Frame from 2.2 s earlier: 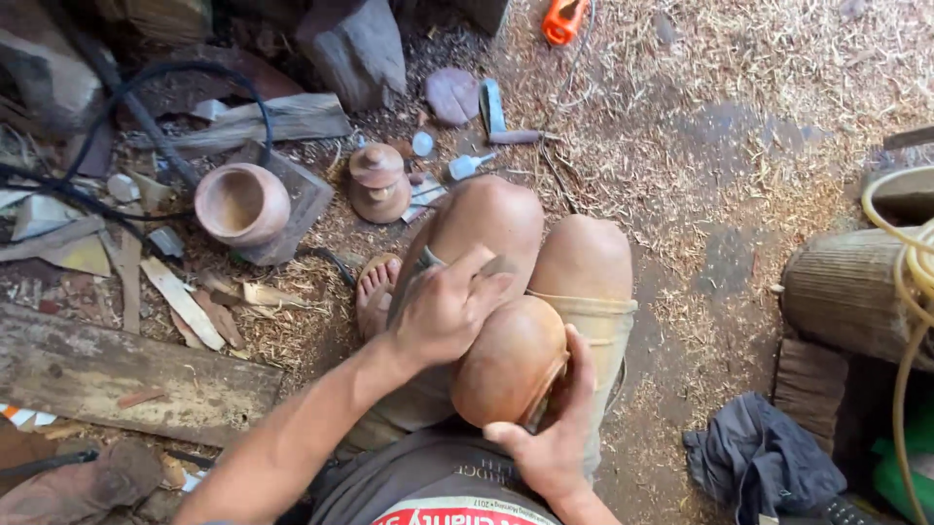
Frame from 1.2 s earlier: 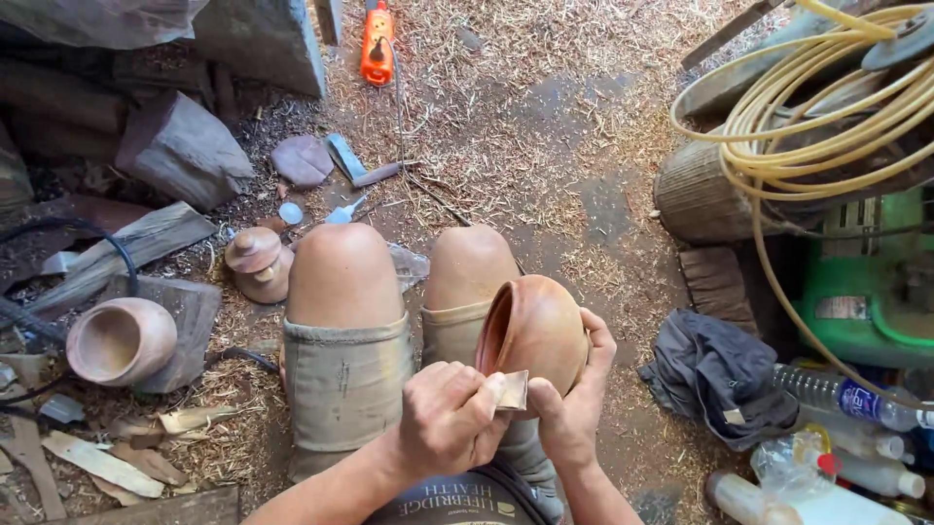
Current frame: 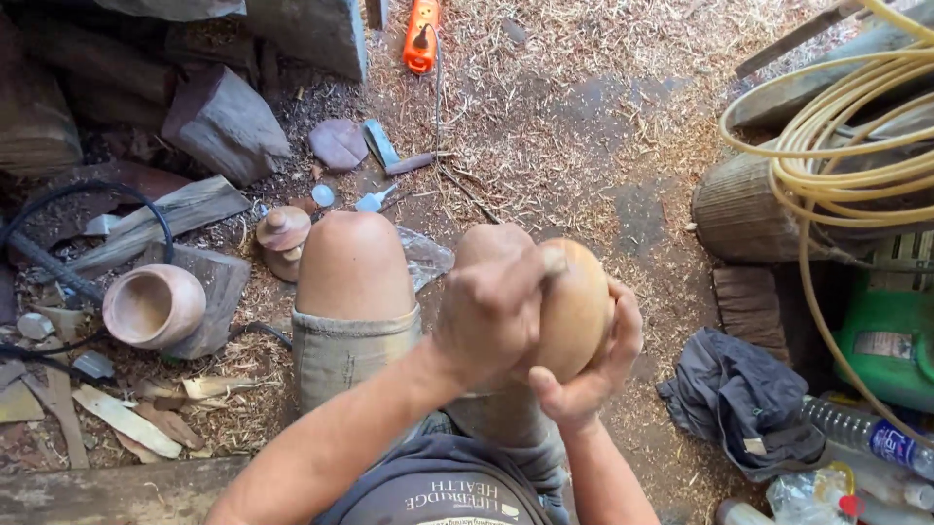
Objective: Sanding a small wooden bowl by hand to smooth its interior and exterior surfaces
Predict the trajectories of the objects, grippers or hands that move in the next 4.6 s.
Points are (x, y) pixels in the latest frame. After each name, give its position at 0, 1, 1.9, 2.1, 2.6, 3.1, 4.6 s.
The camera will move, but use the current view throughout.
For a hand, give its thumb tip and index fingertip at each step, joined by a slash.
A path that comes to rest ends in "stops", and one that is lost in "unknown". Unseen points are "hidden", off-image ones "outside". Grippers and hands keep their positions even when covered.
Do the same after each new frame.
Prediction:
reddish-brown wooden bowl: (558, 309) (570, 299) (555, 329) (558, 331) (545, 342) (551, 323) (559, 318)
folded piece of sandpaper: (552, 261) (557, 273) (538, 352) (537, 339) (541, 285) (541, 281) (536, 353)
left hand: (542, 266)/(554, 270) (543, 289)/(560, 260) (517, 373)/(518, 372) (523, 356)/(545, 344) (519, 291)/(549, 291) (526, 277)/(543, 275) (516, 357)/(540, 341)
right hand: (516, 374)/(629, 297) (558, 352)/(626, 283) (562, 398)/(602, 300) (556, 387)/(603, 306) (544, 384)/(595, 311) (501, 393)/(615, 316) (539, 383)/(620, 314)

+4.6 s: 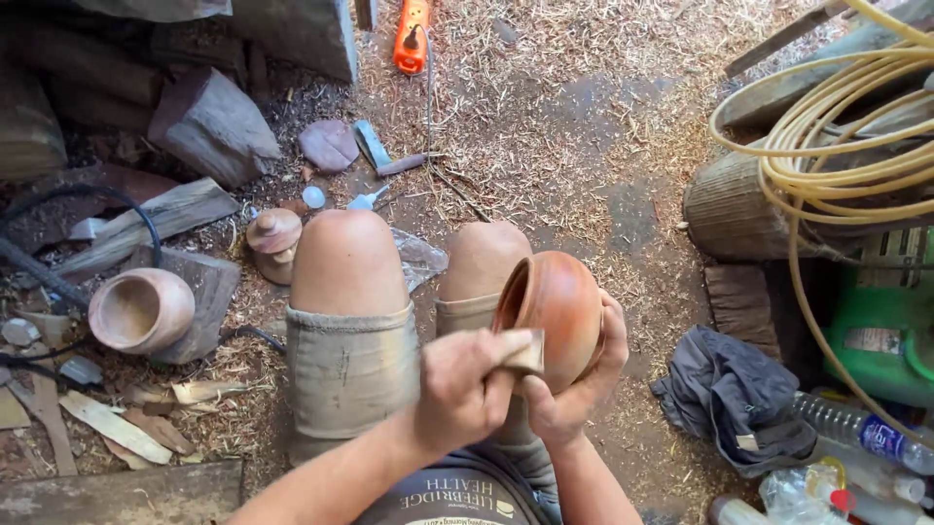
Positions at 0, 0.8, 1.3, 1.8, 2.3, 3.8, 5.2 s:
reddish-brown wooden bowl: (549, 316) (567, 349) (551, 347) (555, 321) (546, 325) (540, 351) (556, 349)
folded piece of sandpaper: (525, 351) (545, 312) (545, 401) (535, 327) (532, 283) (522, 279) (539, 411)
left hand: (505, 356)/(529, 339) (548, 319)/(536, 335) (538, 408)/(512, 421) (534, 340)/(517, 361) (533, 293)/(515, 306) (516, 293)/(533, 269) (532, 426)/(504, 422)
right hand: (529, 382)/(609, 312) (585, 384)/(630, 313) (584, 379)/(605, 307) (537, 382)/(607, 310) (511, 387)/(592, 321) (506, 411)/(586, 343) (598, 397)/(614, 307)

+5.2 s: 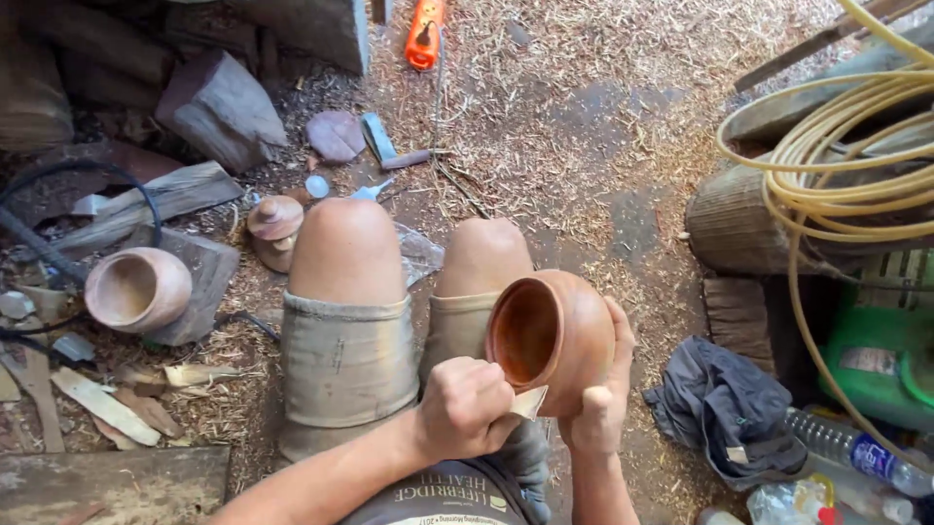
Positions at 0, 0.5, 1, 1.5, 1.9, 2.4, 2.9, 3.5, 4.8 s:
reddish-brown wooden bowl: (549, 341) (540, 341) (527, 329) (527, 334) (527, 342) (508, 325) (519, 302) (512, 332) (539, 334)
folded piece of sandpaper: (528, 401) (519, 348) (523, 251) (536, 259) (540, 266) (520, 265) (548, 354) (527, 275) (541, 284)
left hand: (521, 415)/(493, 411) (515, 356)/(503, 371) (516, 265)/(520, 249) (524, 272)/(523, 270) (546, 277)/(526, 282) (534, 264)/(519, 269) (541, 353)/(534, 337) (534, 285)/(526, 260) (554, 309)/(555, 295)
right hand: (588, 389)/(609, 304) (532, 397)/(595, 330) (485, 385)/(568, 331) (491, 400)/(578, 324) (549, 389)/(578, 296) (563, 310)/(556, 288) (568, 299)/(557, 288) (570, 330)/(559, 310) (599, 327)/(588, 301)

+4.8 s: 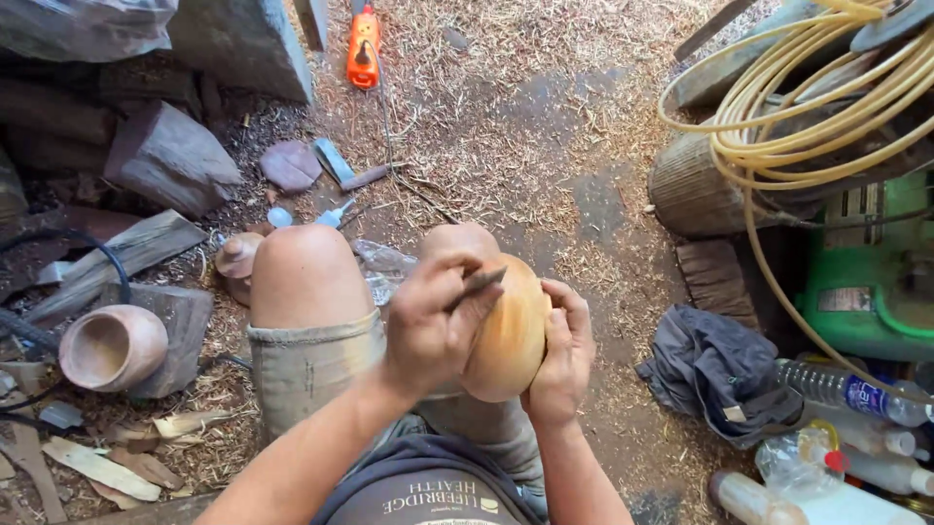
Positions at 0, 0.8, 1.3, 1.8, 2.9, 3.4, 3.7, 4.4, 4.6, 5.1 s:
reddish-brown wooden bowl: (501, 330) (476, 314) (475, 313) (503, 369) (479, 338) (504, 305) (484, 332) (571, 353) (528, 329) (399, 298)
folded piece of sandpaper: (483, 281) (481, 240) (483, 304) (502, 350) (485, 277) (520, 387) (498, 248) (441, 304) (437, 299) (340, 302)
left hand: (499, 303)/(498, 290) (491, 257)/(477, 265) (485, 302)/(484, 313) (498, 351)/(498, 351) (477, 288)/(473, 309) (500, 385)/(485, 378) (502, 264)/(499, 255) (453, 310)/(446, 332) (433, 302)/(424, 339) (352, 319)/(325, 351)
right hand: (555, 314)/(543, 290) (527, 307)/(522, 276) (521, 319)/(518, 289) (552, 333)/(540, 305) (533, 327)/(523, 307) (555, 292)/(541, 262) (543, 314)/(526, 285) (595, 364)/(627, 307) (566, 343)/(593, 283) (426, 304)/(422, 239)

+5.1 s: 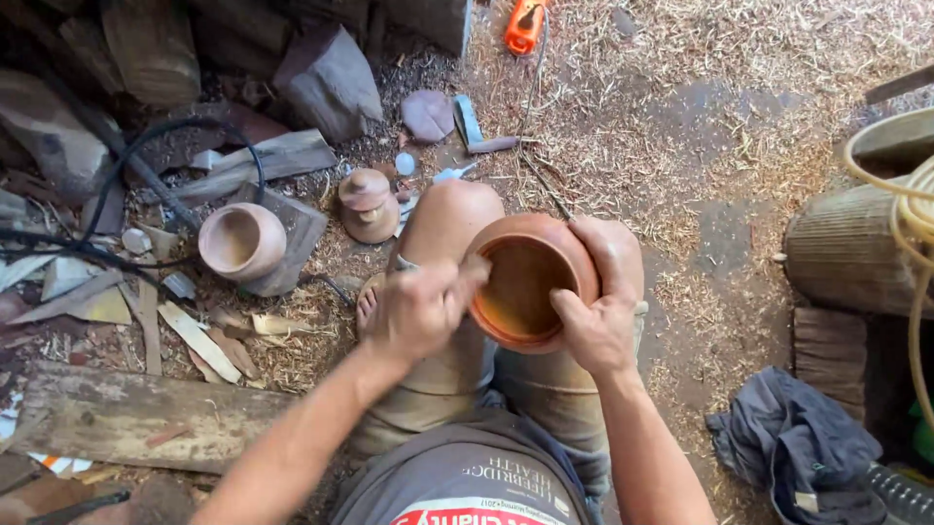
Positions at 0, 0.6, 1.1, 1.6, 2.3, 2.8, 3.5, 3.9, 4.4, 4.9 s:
reddish-brown wooden bowl: (528, 281) (533, 274) (526, 282) (526, 280) (519, 293) (500, 286) (492, 298) (495, 279) (501, 278) (493, 291)
folded piece of sandpaper: (476, 268) (487, 298) (481, 262) (474, 284) (474, 260) (457, 262) (458, 268) (451, 283) (437, 240) (459, 250)
left hand: (485, 289)/(448, 311) (490, 305)/(454, 328) (485, 277)/(447, 294) (486, 291)/(445, 323) (477, 274)/(434, 290) (461, 278)/(426, 293) (463, 273)/(419, 296) (455, 286)/(409, 312) (443, 261)/(410, 302) (464, 267)/(418, 266)
right hand: (553, 295)/(572, 230) (557, 285)/(594, 232) (537, 266)/(577, 221) (555, 262)/(577, 228) (561, 303)/(586, 289) (521, 280)/(530, 216) (515, 297)/(516, 228) (522, 288)/(542, 221) (531, 284)/(571, 232) (536, 302)/(569, 261)

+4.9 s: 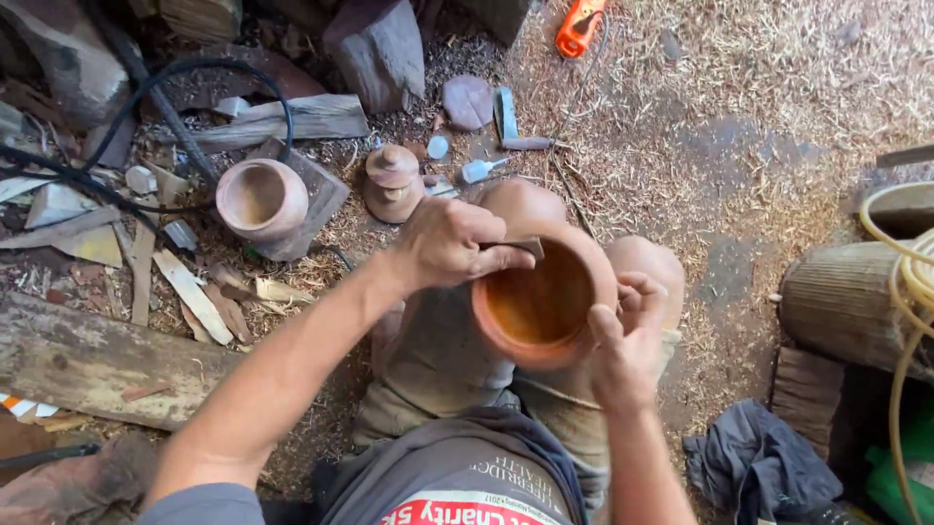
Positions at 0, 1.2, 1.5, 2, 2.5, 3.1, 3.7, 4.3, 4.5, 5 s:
reddish-brown wooden bowl: (543, 292) (535, 276) (545, 276) (557, 293) (558, 266) (555, 274) (557, 302) (551, 274) (560, 272) (568, 294)
folded piece of sandpaper: (525, 246) (484, 239) (492, 243) (536, 260) (520, 283) (516, 264) (527, 264) (496, 236) (520, 295) (520, 178)
left hand: (530, 264)/(479, 255) (496, 260)/(452, 301) (505, 264)/(461, 301) (540, 270)/(485, 269) (523, 280)/(476, 318) (523, 264)/(480, 298) (538, 279)/(480, 294) (510, 253)/(470, 291) (520, 299)/(481, 328) (521, 198)/(485, 235)
right hand: (590, 310)/(623, 274) (554, 297)/(610, 246) (562, 297)/(626, 259) (576, 294)/(596, 217) (576, 285)/(634, 240) (576, 292)/(640, 262) (561, 284)/(575, 219) (562, 291)/(623, 246) (576, 289)/(635, 254) (610, 297)/(642, 268)

